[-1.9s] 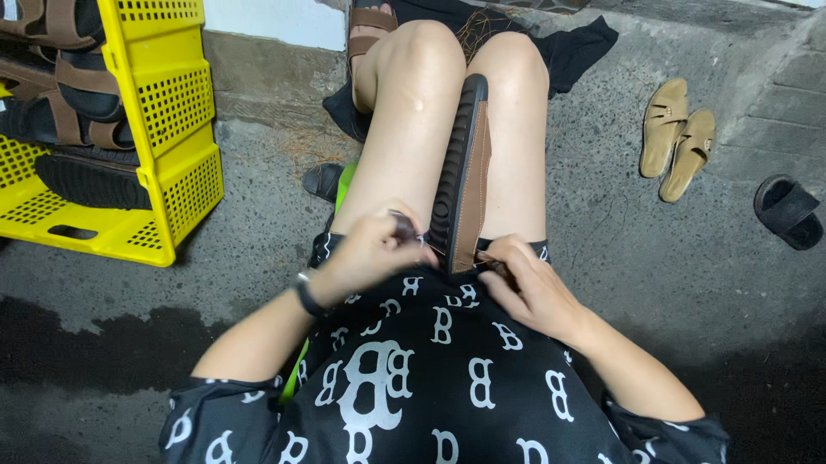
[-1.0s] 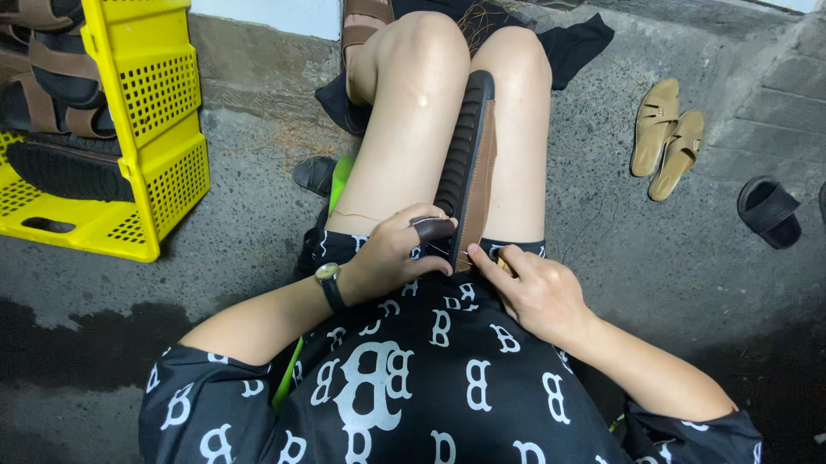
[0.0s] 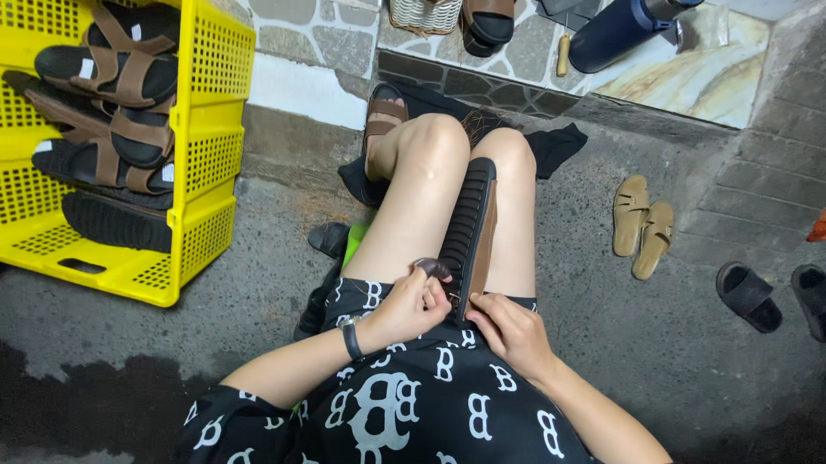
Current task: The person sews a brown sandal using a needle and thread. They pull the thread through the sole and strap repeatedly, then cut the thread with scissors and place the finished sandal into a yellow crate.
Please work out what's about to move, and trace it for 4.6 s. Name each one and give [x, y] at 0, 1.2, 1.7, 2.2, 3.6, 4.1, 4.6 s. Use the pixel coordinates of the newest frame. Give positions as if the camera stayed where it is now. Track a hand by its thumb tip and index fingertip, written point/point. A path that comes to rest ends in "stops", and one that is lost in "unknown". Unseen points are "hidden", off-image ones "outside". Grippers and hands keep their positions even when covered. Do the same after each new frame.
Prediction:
wooden-handled stitching awl: hidden hidden [511, 312] [494, 313] [493, 305] [500, 300] [501, 305]
brown sewing thread: [453, 296] [539, 297] [469, 323] [468, 328] [420, 278] [439, 290] [440, 290]
left hand: [446, 307]/[446, 280] [466, 329]/[445, 319] [462, 321]/[451, 273] [458, 325]/[425, 312] [405, 255]/[395, 257] [450, 310]/[452, 261] [456, 309]/[458, 265]
right hand: [470, 314]/[469, 299] [611, 292]/[595, 293] [506, 333]/[504, 287] [475, 301]/[470, 285] [491, 316]/[487, 299] [491, 312]/[475, 294] [494, 315]/[476, 296]

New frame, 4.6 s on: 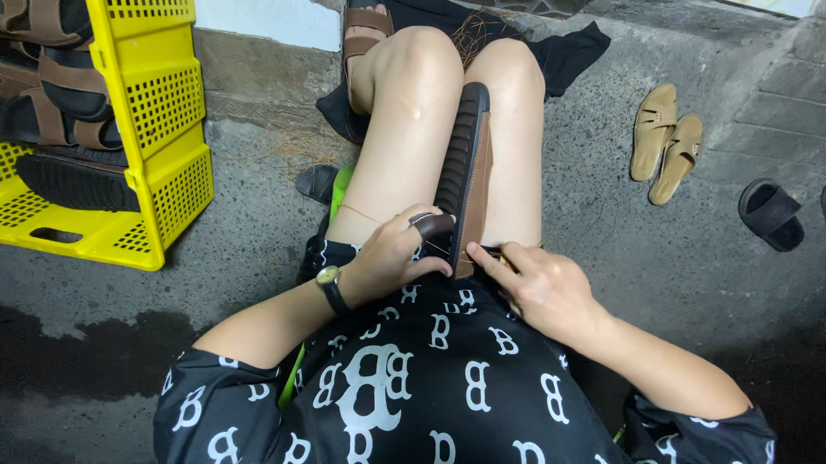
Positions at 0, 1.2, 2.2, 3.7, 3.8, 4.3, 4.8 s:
wooden-handled stitching awl: [505, 260] hidden [488, 270] [510, 273] [509, 270] [502, 264] [510, 254]
brown sewing thread: [435, 249] [450, 252] [471, 267] [433, 249] [434, 250] [418, 247] [436, 240]
left hand: [454, 268]/[455, 219] [446, 265]/[448, 229] [468, 283]/[450, 276] [434, 230]/[426, 249] [444, 250]/[419, 256] [438, 257]/[419, 243] [450, 259]/[453, 209]
right hand: [497, 273]/[476, 251] [474, 271]/[471, 255] [498, 278]/[491, 268] [482, 272]/[474, 266] [482, 268]/[474, 264] [478, 262]/[471, 250] [498, 266]/[480, 246]

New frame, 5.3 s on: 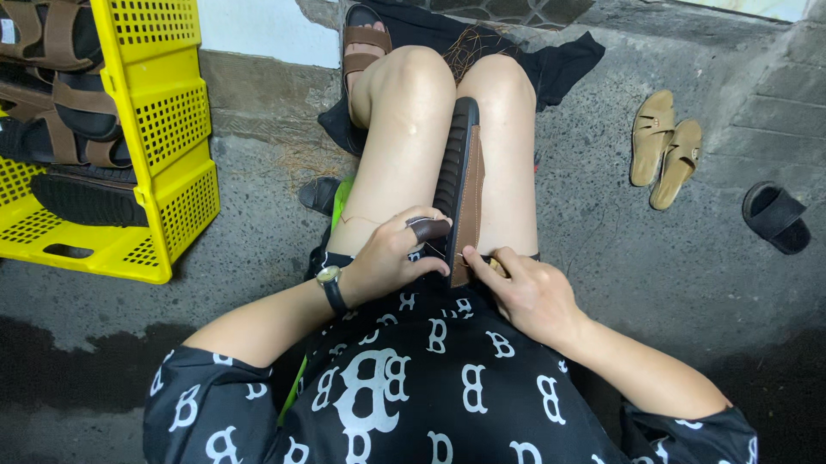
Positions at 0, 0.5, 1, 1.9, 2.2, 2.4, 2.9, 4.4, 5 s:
brown sandal with black ridged sole: [461, 191] [464, 192] [463, 200] [461, 202] [459, 203] [458, 204] [460, 201] [464, 219] [465, 218]
wooden-handled stitching awl: [496, 264] [476, 259] [481, 263] [490, 270] [638, 234] [759, 205] [492, 267] [563, 248] [521, 246]
brown sewing thread: [435, 249] [441, 251] [450, 258] [470, 269] [496, 266] [619, 189] [464, 276] hidden hidden
left hand: [453, 268]/[453, 225] [455, 276]/[438, 256] [443, 266]/[442, 239] [471, 295]/[454, 281] [469, 295]/[444, 288] [469, 303]/[436, 289] [454, 275]/[426, 249] [341, 184]/[329, 163] [461, 261]/[467, 218]
right hand: [488, 276]/[471, 255] [475, 272]/[477, 260] [472, 275]/[470, 257] [494, 283]/[495, 275] [535, 255]/[531, 256] [744, 187]/[748, 188] [488, 287]/[480, 248] [553, 249]/[546, 230] [493, 266]/[486, 244]

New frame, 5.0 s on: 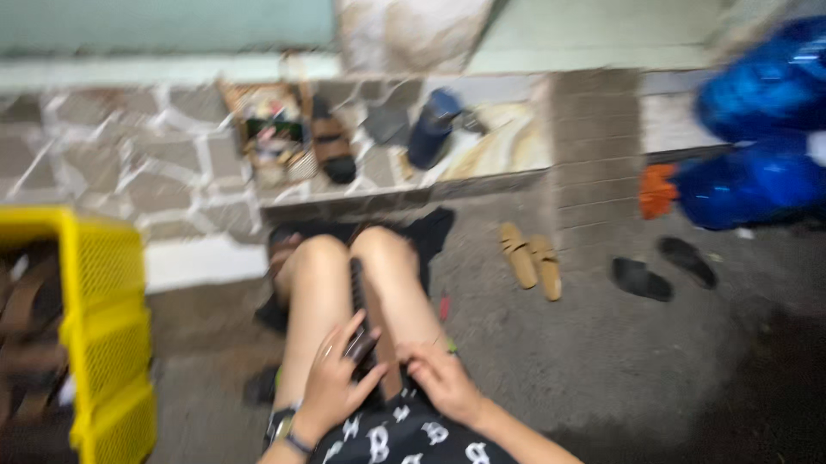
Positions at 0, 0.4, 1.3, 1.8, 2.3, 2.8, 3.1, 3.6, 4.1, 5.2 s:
wooden-handled stitching awl: [426, 341] [414, 350] stops
right hand: [412, 365]/[402, 350] [421, 351]/[410, 336] stops

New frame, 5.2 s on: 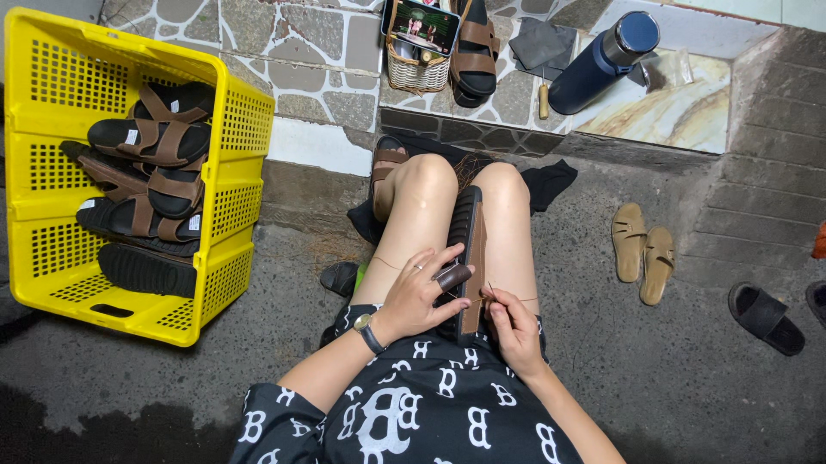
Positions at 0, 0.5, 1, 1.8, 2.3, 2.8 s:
brown sandal with black ridged sole: [467, 264] [466, 263] [467, 258] [471, 223] [468, 233] [467, 230]
wooden-handled stitching awl: [490, 300] [490, 299] [649, 139] [550, 102] [523, 134] [541, 120]
brown sewing thread: [488, 300] [487, 299] [508, 298] [508, 298] hidden hidden
left hand: [473, 304]/[474, 268] [472, 304]/[474, 267] [458, 260]/[458, 230] [457, 224]/[459, 211] [457, 245]/[455, 228] [459, 241]/[460, 234]
right hand: [496, 305]/[486, 290] [498, 304]/[486, 289] [630, 140]/[635, 126] [548, 110]/[550, 101] [519, 133]/[525, 135] [532, 119]/[540, 124]

